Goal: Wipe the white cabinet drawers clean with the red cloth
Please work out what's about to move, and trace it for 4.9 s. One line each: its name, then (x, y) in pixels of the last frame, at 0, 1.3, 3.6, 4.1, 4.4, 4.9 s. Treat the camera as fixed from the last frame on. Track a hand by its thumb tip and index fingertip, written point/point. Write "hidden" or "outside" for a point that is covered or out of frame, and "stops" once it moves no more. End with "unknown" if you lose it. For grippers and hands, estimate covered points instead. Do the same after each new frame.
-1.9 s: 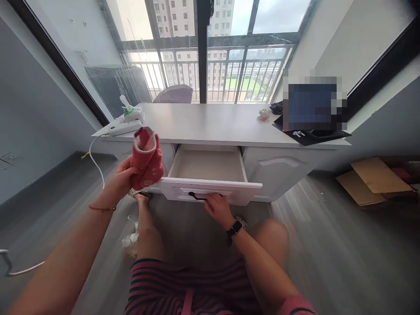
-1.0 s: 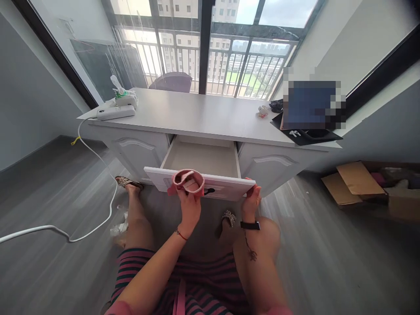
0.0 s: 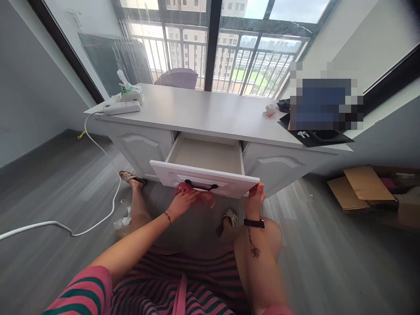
red cloth: (193, 192) (202, 184) (156, 240) (166, 255) (154, 264) (150, 219)
white drawer with black handle: (202, 182) (204, 181) (206, 149) stops
left hand: (189, 200)/(202, 194) (194, 191)/(206, 185) (150, 234)/(157, 226) (166, 245)/(167, 241) (155, 253)/(157, 250) (148, 212)/(148, 209)
right hand: (263, 185)/(251, 186) (258, 181)/(250, 186) (199, 198)/(199, 191) (202, 233)/(199, 235) (204, 217)/(200, 216) (206, 178)/(204, 171)

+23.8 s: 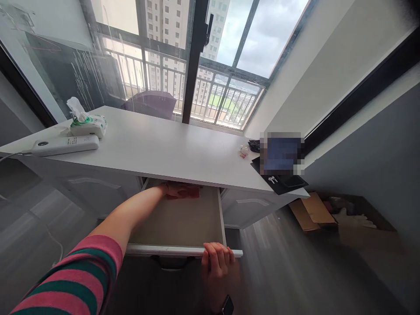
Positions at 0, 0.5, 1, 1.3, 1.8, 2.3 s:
red cloth: hidden hidden (160, 225) (142, 231) (90, 248) (156, 243)
white drawer with black handle: (175, 256) (172, 260) (171, 266) (171, 271) (170, 267) (168, 267)
right hand: (207, 252)/(203, 246) (208, 254)/(204, 248) (206, 257)/(203, 250) (208, 261)/(203, 251) (215, 252)/(212, 250) (222, 253)/(214, 242)

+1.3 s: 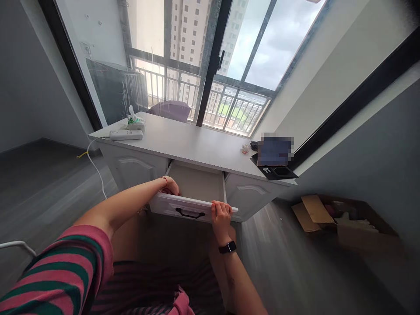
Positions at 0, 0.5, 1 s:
red cloth: (173, 188) (154, 181) (182, 194)
left hand: (173, 203)/(175, 205) (151, 195)/(151, 177) (190, 210)/(191, 197)
right hand: (214, 205)/(211, 203) (219, 202)/(217, 205) (223, 200)/(218, 200)

